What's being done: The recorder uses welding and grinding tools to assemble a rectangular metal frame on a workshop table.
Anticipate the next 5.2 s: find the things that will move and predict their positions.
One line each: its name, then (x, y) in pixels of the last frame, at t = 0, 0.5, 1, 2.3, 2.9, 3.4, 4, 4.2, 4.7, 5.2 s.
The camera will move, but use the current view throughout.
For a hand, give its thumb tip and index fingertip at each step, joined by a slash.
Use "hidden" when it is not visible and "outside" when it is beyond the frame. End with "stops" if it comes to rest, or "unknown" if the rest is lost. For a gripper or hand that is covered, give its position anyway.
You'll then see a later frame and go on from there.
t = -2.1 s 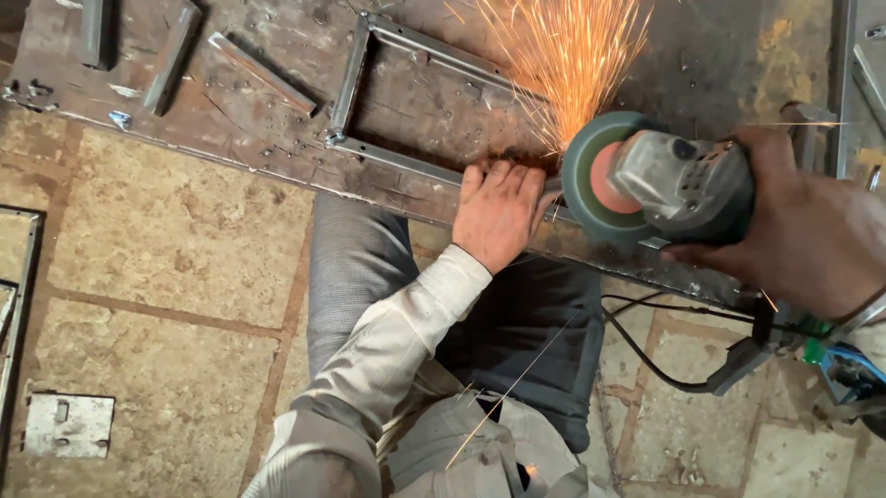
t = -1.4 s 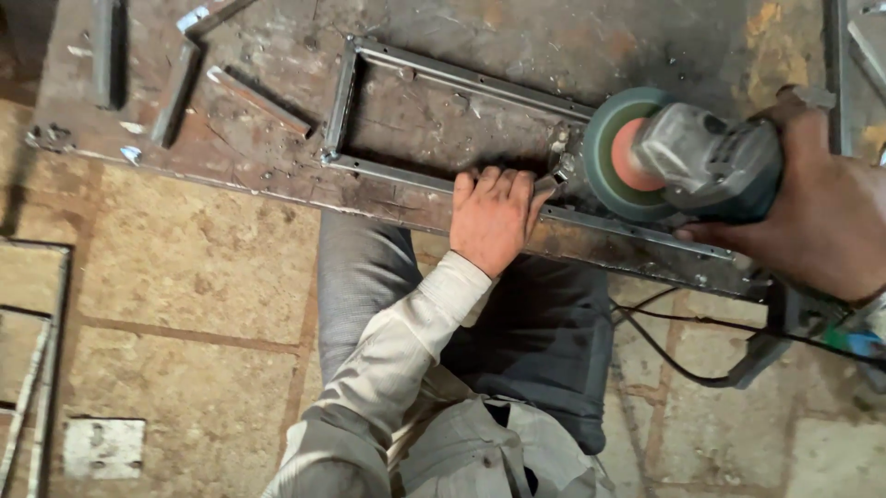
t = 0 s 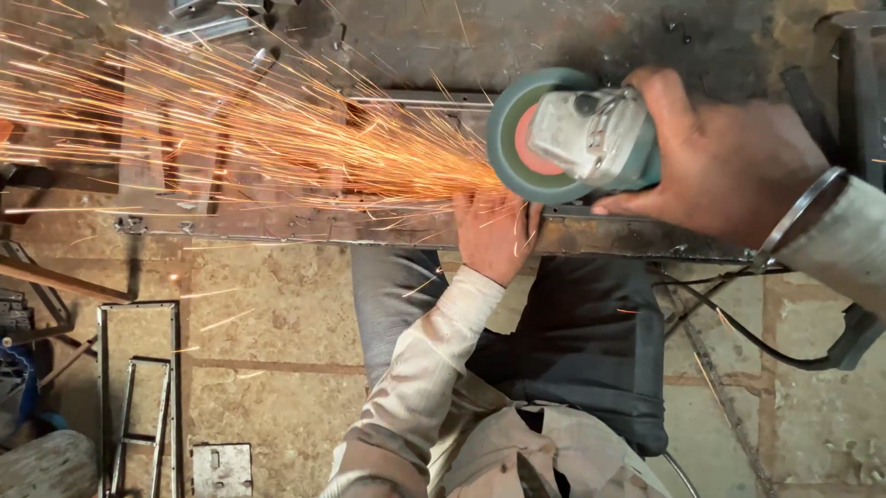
teal angle grinder: (588, 138) (585, 127) (602, 110) (637, 205) (638, 199) (650, 190) (722, 202) (702, 167) (712, 163) (715, 169)
short drilled square metal tube: hidden hidden (536, 185) hidden hidden hidden (532, 141) (533, 136) (531, 146) (541, 156)
left hand: (538, 201)/(526, 187) (538, 197)/(516, 186) (535, 198)/(515, 181) (536, 210)/(525, 186) (534, 212)/(525, 184) (539, 207)/(524, 185) (533, 166)/(512, 169) (524, 165)/(502, 143) (515, 167)/(512, 166) (520, 160)/(539, 182)
right hand: (608, 216)/(646, 80) (608, 209)/(639, 74) (615, 191)/(664, 61) (655, 283)/(701, 155) (660, 277)/(707, 146) (666, 267)/(711, 134) (680, 243)/(777, 169) (653, 223)/(776, 126) (659, 227)/(782, 120) (663, 234)/(776, 131)

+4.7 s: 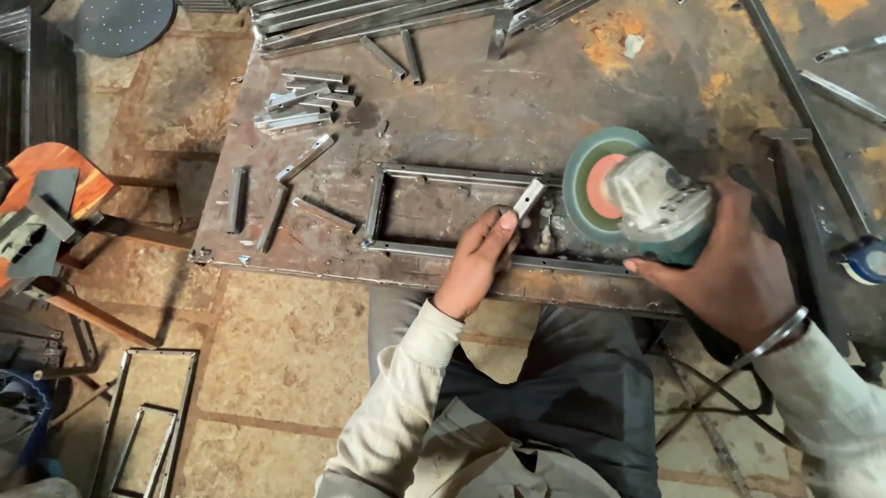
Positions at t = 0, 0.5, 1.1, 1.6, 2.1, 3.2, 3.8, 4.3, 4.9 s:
teal angle grinder: (662, 214) (672, 217) (670, 220) (672, 220) (884, 284) hidden hidden hidden hidden
short drilled square metal tube: (523, 206) (533, 215) (525, 227) (530, 235) (510, 237) (551, 231) (605, 235) (581, 225) (578, 226)
left hand: (509, 220)/(511, 223) (515, 216)/(534, 236) (515, 218)/(530, 244) (515, 222)/(531, 254) (509, 236)/(518, 255) (539, 227)/(547, 226) (539, 248)/(528, 234) (527, 260)/(524, 246) (550, 252)/(544, 239)
right hand: (630, 269)/(707, 181) (635, 275)/(709, 190) (634, 277)/(706, 192) (636, 276)/(702, 191) (801, 301)/outside unknown

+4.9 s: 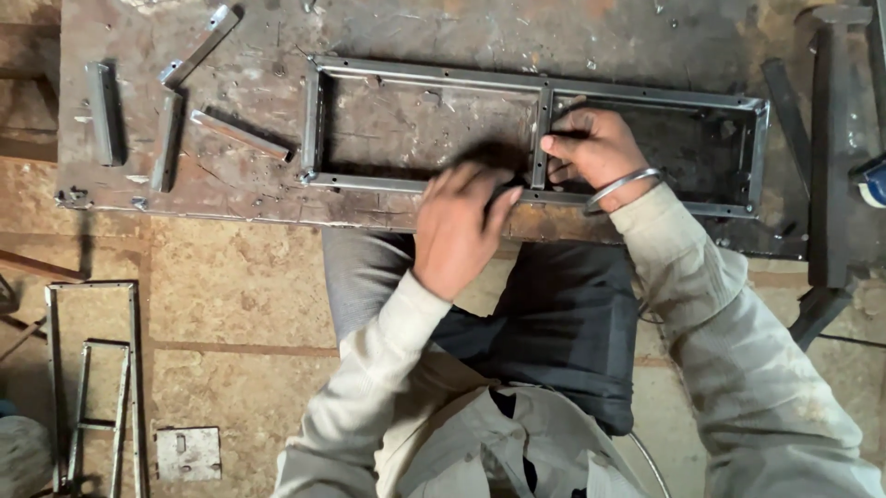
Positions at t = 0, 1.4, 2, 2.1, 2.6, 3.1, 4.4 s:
metal-handled hammer: (833, 145) (842, 124) (648, 205) (609, 206) (602, 190) (604, 225) (616, 258)
left hand: (513, 189)/(505, 170) (557, 163)/(511, 163) (552, 166)/(508, 169) (551, 165)/(508, 169) (545, 159)/(502, 171) (539, 154)/(511, 156) (548, 127)/(511, 129)
right hand: (548, 141)/(549, 142) (793, 161)/(844, 162) (667, 270)/(672, 277) (632, 267)/(642, 265) (623, 242)/(628, 255) (620, 255)/(596, 277) (635, 292)/(611, 290)

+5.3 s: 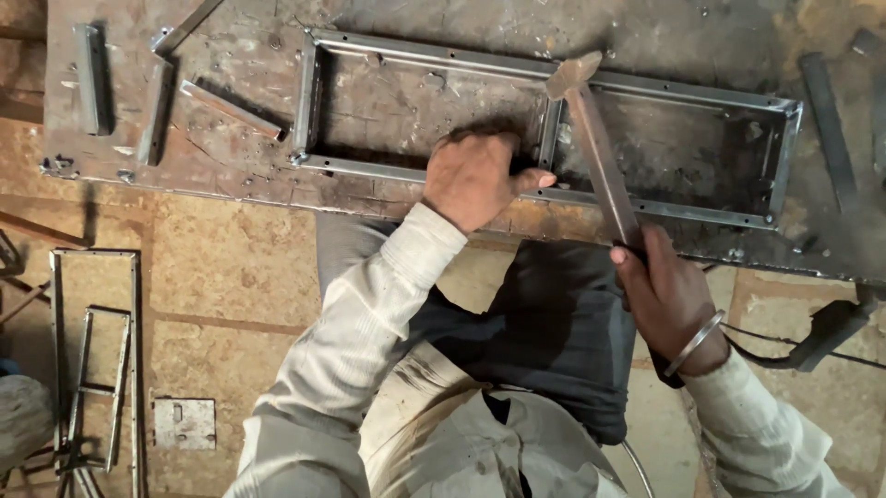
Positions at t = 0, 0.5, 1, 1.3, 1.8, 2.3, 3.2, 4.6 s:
short drilled square metal tube: (550, 136) (545, 122) (551, 113) (549, 111) (556, 101) (556, 101) (546, 105) (538, 115)
metal-handled hammer: (609, 187) (606, 212) (597, 248) (593, 241) (731, 222) (739, 227) (786, 242) (595, 161)
left hand: (553, 179)/(500, 168) (548, 159)/(501, 155) (563, 119)/(517, 114) (560, 120)/(512, 118) (574, 206)/(557, 120) (568, 218)/(549, 147) (590, 121)/(561, 41) (546, 138)/(497, 137)
right hand: (618, 252)/(634, 246) (620, 279)/(629, 259) (618, 316)/(632, 285) (613, 310)/(626, 279) (700, 285)/(695, 277) (699, 282)/(689, 276) (723, 293)/(715, 290) (609, 227)/(629, 191)

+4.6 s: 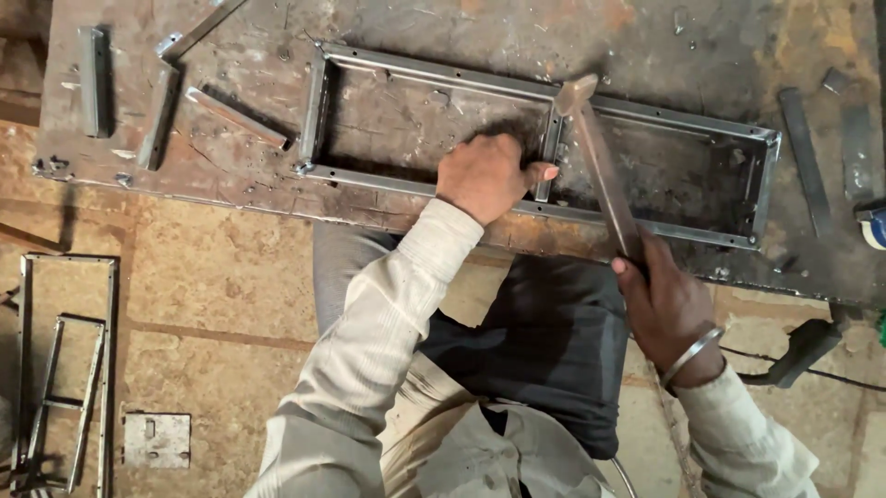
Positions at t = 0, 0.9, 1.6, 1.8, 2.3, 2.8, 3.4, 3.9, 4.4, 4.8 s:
short drilled square metal tube: (550, 149) hidden (580, 138) stops
metal-handled hammer: (612, 201) (754, 273) outside outside outside (881, 130) stops
black welding torch: (806, 349) (806, 349) (806, 349) (806, 349) (806, 349) (806, 349) (835, 414) (834, 352) (781, 261) (713, 191)
left hand: (557, 173)/(508, 169) (585, 156)/(580, 75) (578, 159)/(556, 113) (580, 183)/(568, 143) (559, 229)/(563, 173) (559, 227)/(556, 176) (563, 169)/(536, 155) (602, 156)/(570, 106) (582, 181)/(555, 165) (599, 216)/(574, 158)
right hand: (620, 261)/(639, 226) (694, 313)/(689, 300) (865, 232)/outside (861, 203)/outside (672, 352)/(692, 350) (785, 375)/(799, 375) (781, 416)/(791, 414) (835, 396)/(811, 371) (810, 296)/(775, 286) (765, 213)/(774, 258)

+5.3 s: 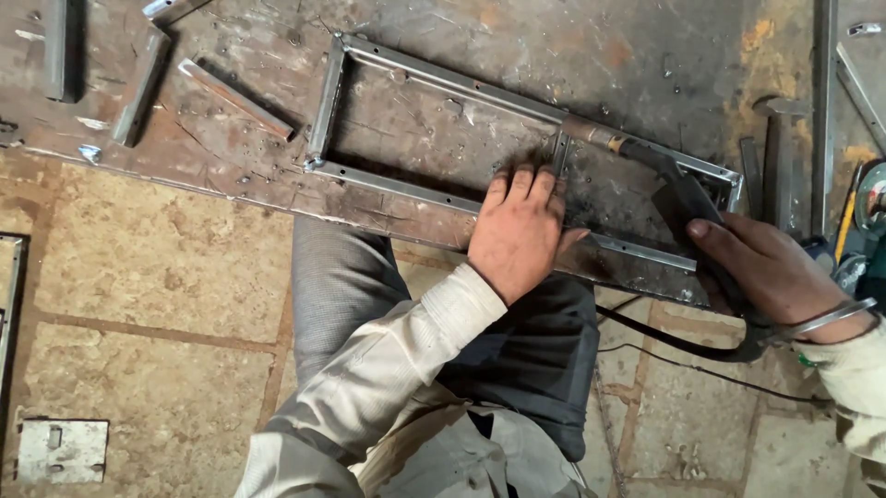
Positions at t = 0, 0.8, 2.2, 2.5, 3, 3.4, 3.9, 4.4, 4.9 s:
black welding torch: (685, 205) (687, 196) (640, 281) (634, 284) (627, 305) (626, 305) (616, 297) (649, 315) (671, 306)
left hand: (584, 233)/(553, 182) (586, 228)/(557, 177) (550, 242)/(554, 196) (546, 245)/(553, 195) (544, 246)/(553, 198) (544, 241)/(552, 205) (545, 243)/(553, 195) stops
right hand: (692, 228)/(706, 261) (689, 215)/(707, 251) (640, 308)/(643, 322) (633, 309)/(636, 320) (628, 334)/(628, 311) (624, 323)/(623, 303) (615, 315)/(610, 301) (654, 341)/(654, 347) (671, 334)/(660, 315)

